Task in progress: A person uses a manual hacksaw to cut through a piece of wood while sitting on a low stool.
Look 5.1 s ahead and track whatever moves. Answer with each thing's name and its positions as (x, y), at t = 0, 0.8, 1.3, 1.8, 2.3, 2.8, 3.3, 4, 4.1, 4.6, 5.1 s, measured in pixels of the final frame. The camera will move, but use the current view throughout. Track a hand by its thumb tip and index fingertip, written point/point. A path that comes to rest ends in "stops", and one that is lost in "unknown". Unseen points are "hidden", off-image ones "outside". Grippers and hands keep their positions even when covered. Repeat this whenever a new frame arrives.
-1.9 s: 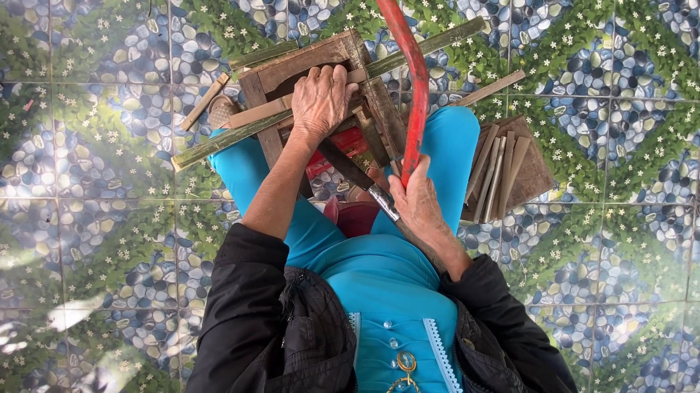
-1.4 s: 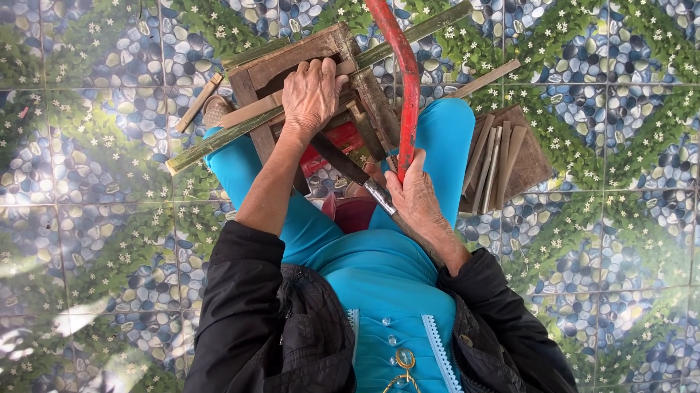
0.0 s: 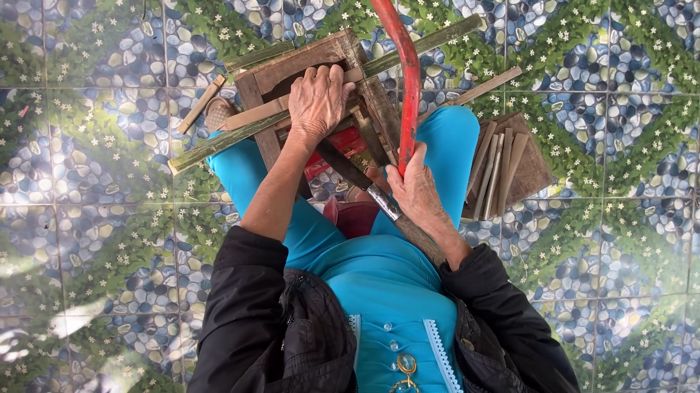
red bow saw: (411, 79) (414, 84) (417, 85) (415, 84) (421, 85) (428, 86) (424, 86) (417, 79) (423, 86) (422, 88) (436, 82)

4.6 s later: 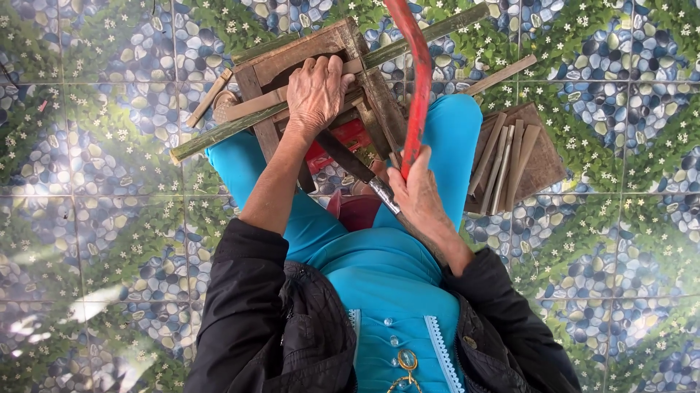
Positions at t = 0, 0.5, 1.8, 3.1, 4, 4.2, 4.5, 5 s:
red bow saw: (421, 79) (436, 73) (435, 81) (432, 85) (409, 70) (416, 73) (414, 81) (413, 85)
right hand: (389, 168)/(404, 159) (391, 164)/(405, 150) (389, 164)/(403, 151) (392, 178)/(405, 165) (380, 153)/(394, 143) (383, 157)/(396, 148) (382, 175)/(400, 155) (384, 174)/(401, 163)

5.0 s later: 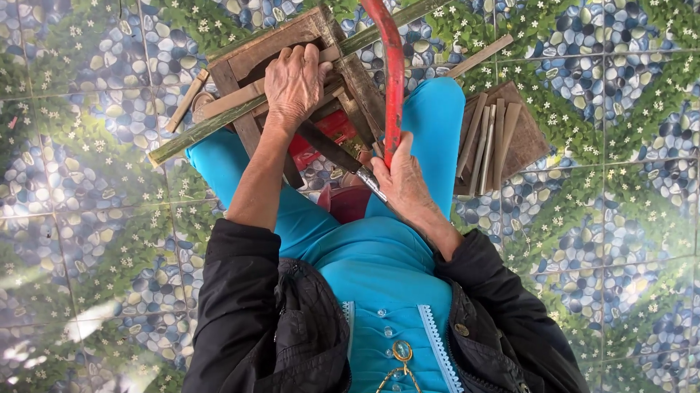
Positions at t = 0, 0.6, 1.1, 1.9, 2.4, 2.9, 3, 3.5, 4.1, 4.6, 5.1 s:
red bow saw: (394, 68) (386, 56) (382, 53) (398, 67) (398, 70) (423, 58) (455, 64) (617, 109) (547, 126) (533, 124) (529, 123)
right hand: (372, 160)/(389, 148) (365, 134)/(379, 129) (364, 130)/(376, 118) (376, 162)/(391, 145) (376, 164)/(392, 147) (372, 134)/(387, 123) (391, 137)/(407, 124) (523, 178)/(537, 177) (517, 197)/(498, 204) (472, 197)/(454, 209) (473, 200)/(482, 209)

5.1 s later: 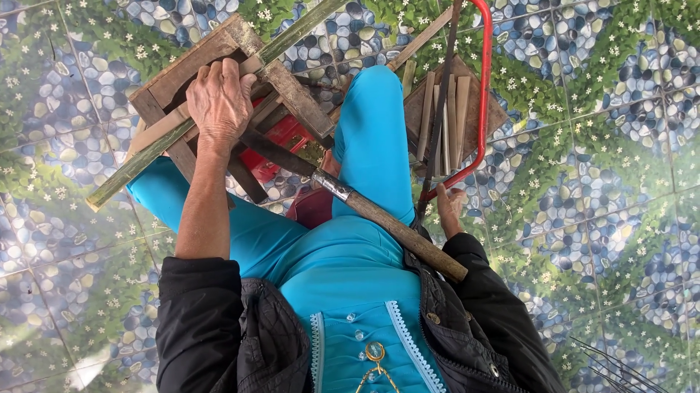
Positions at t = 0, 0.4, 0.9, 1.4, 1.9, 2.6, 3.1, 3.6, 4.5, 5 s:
short pale bamboo slat: (460, 116) (460, 116) (460, 116) (460, 116) (460, 116) (461, 116) (482, 104) (354, 89) (239, 73) (247, 74)
left hand: (252, 73)/(232, 80) (247, 77)/(228, 81) (249, 75)/(228, 81) (251, 78)/(228, 83) (252, 77)/(229, 82) (251, 77)/(228, 81) (250, 74)/(229, 81) (246, 77)/(223, 76) (245, 74)/(223, 66) (253, 73)/(228, 70)
right hand: (440, 183)/(451, 191) (478, 159)/(484, 155) (462, 146)/(471, 146) (459, 143)/(467, 143) (452, 145)/(463, 143) (460, 143)/(467, 141) (485, 126)/(494, 128) (390, 124)/(402, 116) (274, 102)/(277, 92) (278, 108)/(285, 95)

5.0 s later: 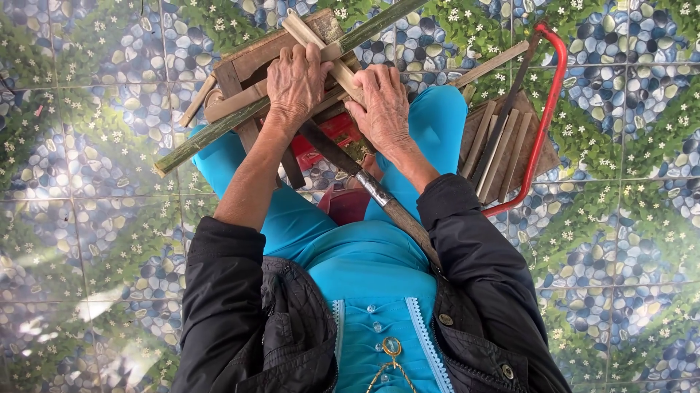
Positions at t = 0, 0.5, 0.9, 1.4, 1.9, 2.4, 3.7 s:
red bow saw: (541, 120) (541, 120) (541, 120) (541, 120) (541, 120) (541, 120) (564, 127)
left hand: (331, 61)/(309, 54) (332, 59)/(309, 55) (325, 58)/(311, 52) (322, 63)/(310, 52) stops
right hand: (347, 99)/(359, 89) (354, 100)/(359, 90) (348, 98)/(356, 91) (350, 109)/(363, 78) (376, 121)/(386, 91) (497, 208)/(493, 210) (482, 213)/(494, 212)

